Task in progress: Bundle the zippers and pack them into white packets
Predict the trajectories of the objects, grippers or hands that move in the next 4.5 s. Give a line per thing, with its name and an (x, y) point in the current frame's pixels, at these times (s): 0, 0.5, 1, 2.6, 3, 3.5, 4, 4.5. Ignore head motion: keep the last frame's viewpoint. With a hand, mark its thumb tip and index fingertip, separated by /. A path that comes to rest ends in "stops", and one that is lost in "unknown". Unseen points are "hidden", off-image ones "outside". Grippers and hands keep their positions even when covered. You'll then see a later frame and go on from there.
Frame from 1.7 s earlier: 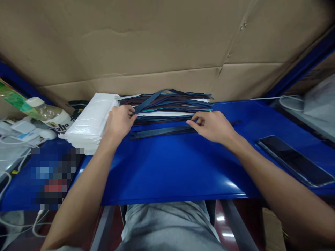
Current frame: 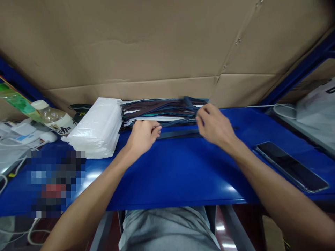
teal-blue zipper: (187, 102) (179, 111) (171, 123) (179, 132) (176, 134) (176, 134) hidden hidden
brown zipper: (152, 107) (152, 107) (152, 107) (152, 107) (158, 107) (164, 100) (174, 105) (173, 106)
left hand: (161, 127)/(161, 134) (141, 122)/(142, 111) (175, 137)/(172, 138) (139, 130)/(132, 134) (132, 118)/(131, 114) (150, 121)/(147, 119) (176, 137)/(178, 129) (177, 134)/(178, 130)
right hand: (200, 118)/(198, 119) (213, 116)/(214, 118) (179, 136)/(181, 132) (225, 119)/(233, 119) unknown

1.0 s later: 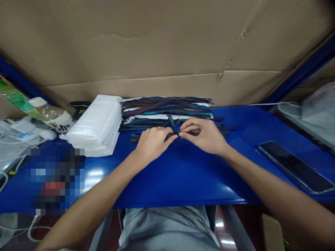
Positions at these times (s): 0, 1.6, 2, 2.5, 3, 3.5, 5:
teal-blue zipper: (172, 122) (179, 131) (177, 132) (177, 132) hidden hidden hidden
brown zipper: (154, 104) (154, 104) (158, 105) (164, 97) (174, 103) stops
left hand: (175, 136)/(172, 137) (138, 129)/(131, 133) (131, 116)/(131, 113) (150, 119)/(146, 117) (176, 137)/(179, 128) (177, 133)/(178, 129) (175, 134)/(179, 136)
right hand: (179, 135)/(181, 131) (227, 118)/(235, 117) unknown

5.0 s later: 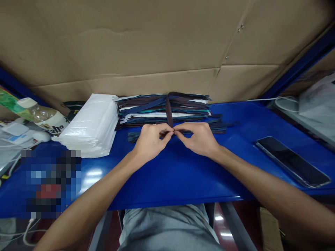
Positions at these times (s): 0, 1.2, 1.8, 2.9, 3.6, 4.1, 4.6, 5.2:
brown zipper: (169, 103) (189, 103) (174, 118) (179, 124) (175, 128) hidden hidden hidden
left hand: (172, 133)/(176, 134) (136, 117)/(135, 124) (168, 129)/(163, 129) (134, 131)/(130, 137) (131, 134)/(124, 140) (168, 136)/(169, 131) (175, 137)/(174, 130) (173, 137)/(175, 132)
right hand: (176, 131)/(171, 132) (238, 94)/(236, 95) (182, 126)/(185, 122) unknown

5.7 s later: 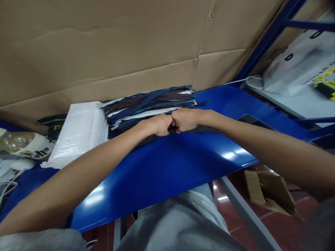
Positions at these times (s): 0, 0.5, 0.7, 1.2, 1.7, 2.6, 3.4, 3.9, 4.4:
bundle of dark zippers: (173, 130) (172, 128) (164, 127) (157, 132) (156, 129) (160, 132) (153, 121) (154, 116) (172, 107)
white padded packet: (75, 131) (75, 131) (75, 131) (75, 131) (75, 131) (75, 131) (75, 131) (84, 136) (136, 134)
left hand: (168, 134)/(171, 131) (165, 132)/(166, 133) (160, 131)/(161, 129) (159, 123)/(165, 135) (161, 130)/(161, 135) (150, 103)/(151, 104) (142, 111)/(141, 112) (79, 157)/(79, 155) (147, 151)/(149, 139)
right hand: (179, 131)/(180, 130) (178, 127)/(177, 128) (171, 125)/(171, 126) (170, 126)/(163, 129) (164, 124)/(158, 122) unknown

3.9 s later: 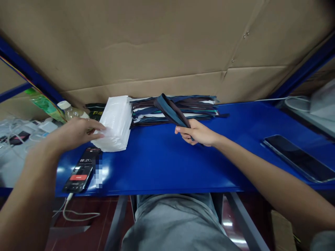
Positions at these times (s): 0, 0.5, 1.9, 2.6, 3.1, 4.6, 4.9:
bundle of dark zippers: (173, 113) (190, 108) hidden (202, 135) (193, 136) hidden hidden
white padded packet: (113, 120) (154, 127) (170, 141) (166, 140) (162, 142) stops
left hand: (108, 132)/(108, 132) (160, 139)/(164, 130) (187, 152)/(187, 131) (185, 146)/(181, 131) (186, 146)/(182, 132) (177, 155)/(177, 134) (183, 156)/(186, 139)
right hand: (175, 130)/(178, 134) (192, 127)/(195, 131) unknown

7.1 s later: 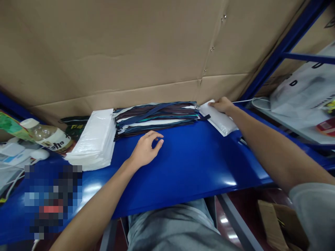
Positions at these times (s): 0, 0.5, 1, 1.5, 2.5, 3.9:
navy zipper: hidden hidden hidden hidden (160, 130) (160, 116)
left hand: (163, 140)/(165, 138) (166, 146)/(169, 142) (167, 149)/(169, 146) (122, 127)/(127, 121) (158, 137)/(158, 138) (160, 141)/(162, 141)
right hand: (210, 102)/(215, 109) (209, 119)/(209, 112) (205, 118)/(208, 113) (200, 114)/(199, 112) (167, 136)/(159, 127) (162, 141)/(164, 141)

